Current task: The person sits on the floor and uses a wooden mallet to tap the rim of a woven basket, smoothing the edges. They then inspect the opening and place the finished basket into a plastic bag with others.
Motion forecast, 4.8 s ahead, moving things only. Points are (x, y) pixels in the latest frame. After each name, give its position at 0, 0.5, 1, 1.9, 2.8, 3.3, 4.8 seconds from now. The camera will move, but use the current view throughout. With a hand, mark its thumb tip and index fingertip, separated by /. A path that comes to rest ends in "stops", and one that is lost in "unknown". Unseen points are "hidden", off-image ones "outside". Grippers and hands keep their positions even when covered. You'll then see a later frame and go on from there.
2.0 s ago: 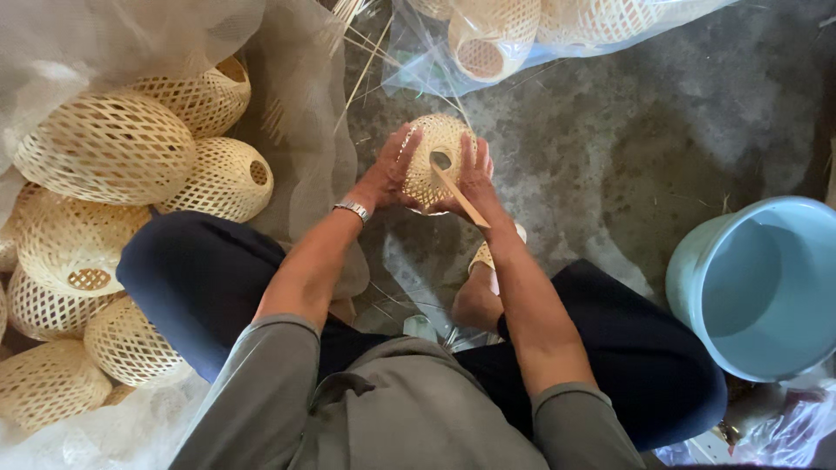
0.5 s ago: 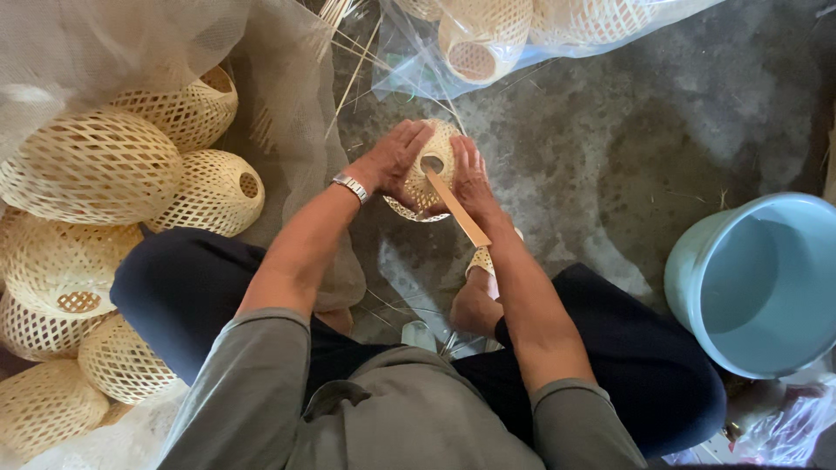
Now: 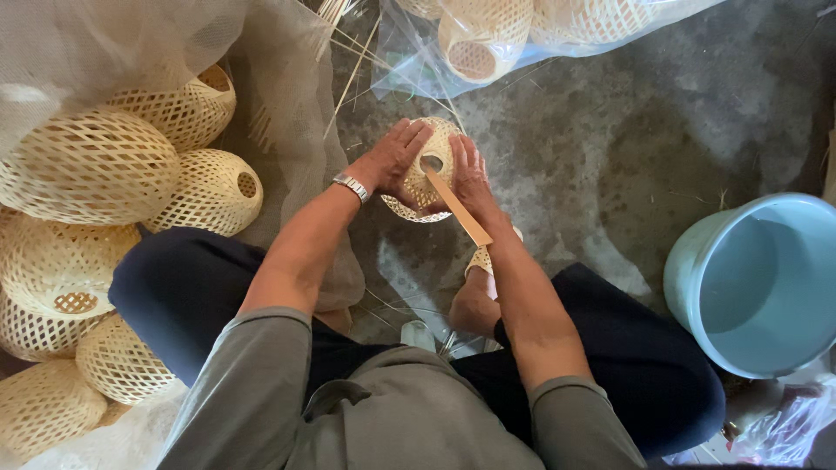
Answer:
flat tapered wooden stick: (457, 206) (457, 206) (457, 206) (458, 205) (439, 148) (435, 157) (420, 150)
left hand: (414, 208)/(428, 127) (412, 213)/(428, 123) (416, 206)/(429, 127) (418, 211)/(392, 138) (432, 199)/(397, 133) (433, 199)/(408, 135) (433, 200)/(407, 136)
right hand: (427, 211)/(453, 135) (426, 210)/(452, 133) (424, 217)/(458, 131) (420, 203)/(430, 167) (410, 160)/(417, 156) (412, 162)/(418, 163) (423, 154)/(411, 150)

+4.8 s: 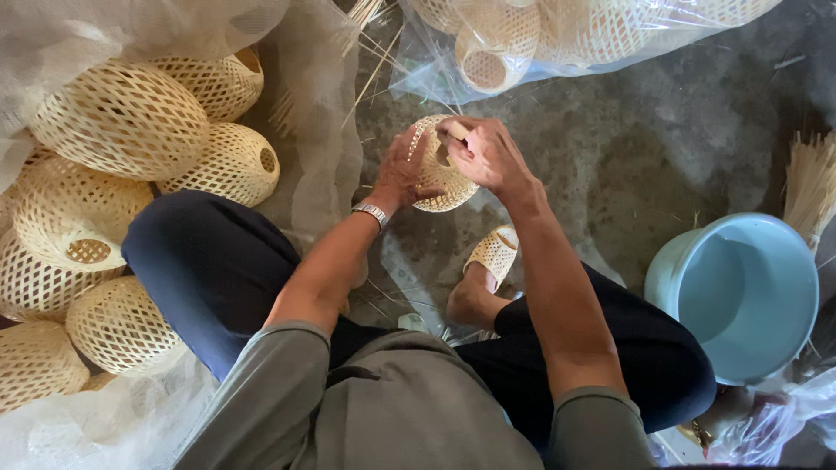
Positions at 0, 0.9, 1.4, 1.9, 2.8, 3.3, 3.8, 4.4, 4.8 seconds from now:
flat tapered wooden stick: (451, 136) (457, 135) (456, 136) (458, 136) (453, 136) (467, 139) (475, 141) stops
right hand: (452, 139)/(442, 136) (458, 134)/(448, 126) (460, 137)/(446, 126) (461, 138)/(451, 126) (445, 144)/(445, 132) (469, 140)/(472, 127) (473, 137)/(480, 135) stops

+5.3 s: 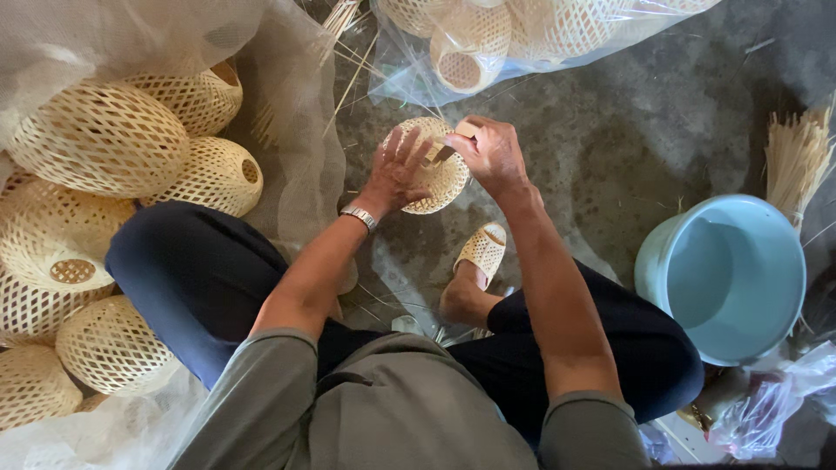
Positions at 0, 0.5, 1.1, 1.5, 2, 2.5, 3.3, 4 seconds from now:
woven bamboo basket: (426, 164) (425, 166) (428, 165) (428, 166) (427, 162) (426, 163) (416, 152) (433, 99)
flat tapered wooden stick: (453, 142) (457, 139) (554, 126) (565, 164) (533, 204) stops
left hand: (431, 199)/(427, 140) (428, 198)/(437, 148) (429, 199)/(439, 149) (428, 198)/(446, 158) (425, 198)/(444, 157) (423, 200)/(443, 158) (409, 170)/(406, 124) (363, 125)/(348, 54)
right hand: (448, 139)/(457, 138) (449, 142)/(451, 140) (572, 93)/(574, 108) (621, 200)/(601, 205) (498, 174)/(471, 178) (486, 172)/(434, 172) (483, 159)/(442, 155) (588, 108)/(513, 86)

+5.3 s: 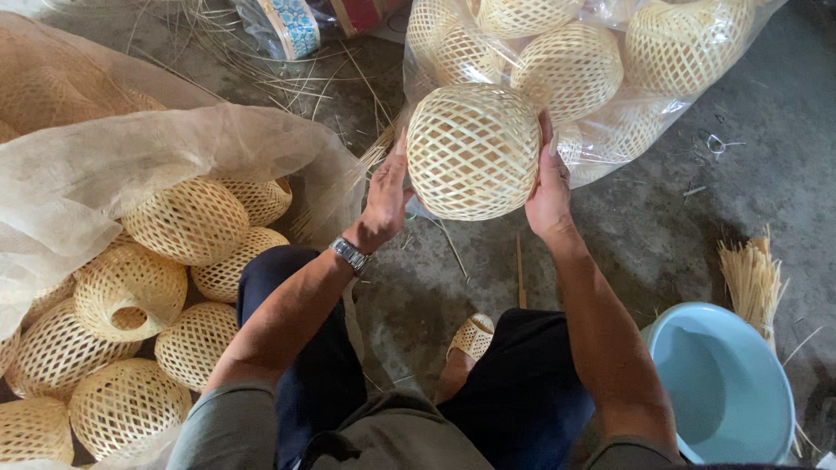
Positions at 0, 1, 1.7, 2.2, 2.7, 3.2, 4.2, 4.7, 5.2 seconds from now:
left hand: (400, 149)/(416, 130) (424, 166)/(423, 135) (425, 175)/(422, 132) (425, 178)/(419, 136) (444, 188)/(405, 126) (451, 188)/(408, 125) (441, 193)/(401, 130) (443, 193)/(402, 127) (413, 158)/(410, 117)
right hand: (553, 146)/(542, 114) (545, 142)/(535, 116) (537, 142)/(525, 117) (538, 141)/(526, 117) (541, 140)/(532, 115) (538, 141)/(529, 118) (534, 146)/(533, 118) (531, 148)/(533, 118) (556, 149)/(552, 114)

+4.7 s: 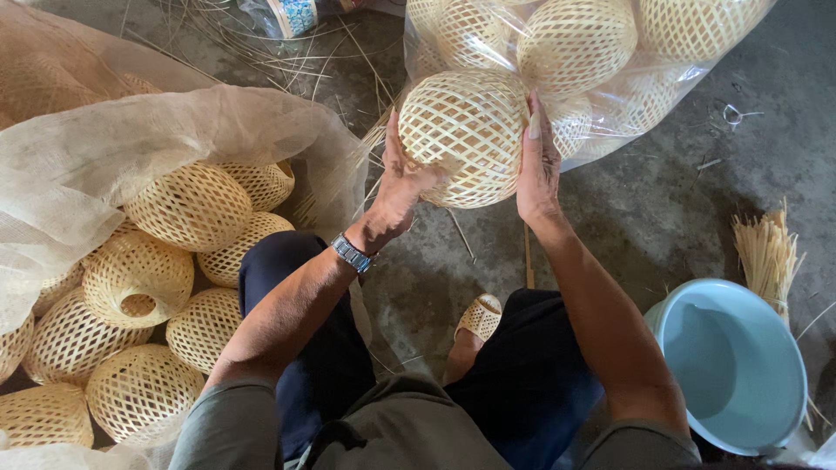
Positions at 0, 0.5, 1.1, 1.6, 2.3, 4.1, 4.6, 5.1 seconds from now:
woven bamboo basket: (462, 138) (476, 126) (490, 124) (510, 130) (472, 124) hidden hidden hidden
clear plastic bag of baskets: (581, 65) (581, 65) (581, 65) (581, 65) (581, 65) outside (624, 3) (621, 13)
left hand: (442, 178)/(398, 108) (408, 140)/(405, 97) (421, 155)/(410, 105) (440, 170)/(407, 104) (389, 133)/(415, 131) outside outside outside
right hand: (533, 127)/(535, 95) (559, 128)/(555, 91) (582, 129)/(577, 86) (607, 133)/(574, 104) (539, 146)/(543, 100) unknown

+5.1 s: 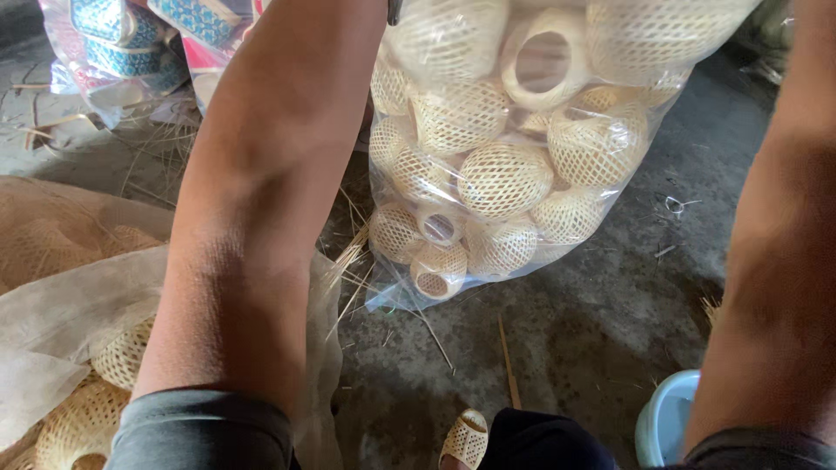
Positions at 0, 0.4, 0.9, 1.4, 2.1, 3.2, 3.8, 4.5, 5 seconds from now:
woven bamboo basket: (86, 431) (86, 431) (86, 431) (86, 431) (68, 435) (426, 303) (426, 323) (421, 329) (398, 326)
clear plastic bag of baskets: (522, 141) (513, 144) (508, 209) stops
left hand: (446, 1)/(437, 3) (421, 15)/(410, 3) (211, 338)/(207, 293) (211, 461)/(200, 454) outside/(59, 455) (428, 400)/(391, 319) (428, 415)/(391, 312) (409, 420)/(368, 315) (378, 400)/(344, 302)
right hand: (664, 4)/outside (655, 50)/(685, 24) (479, 323)/(477, 282) (458, 328)/(444, 303) (476, 325)/(463, 302) (479, 275)/(438, 269) (468, 273)/(425, 278) (477, 295)/(454, 256) (519, 297)/(511, 273)

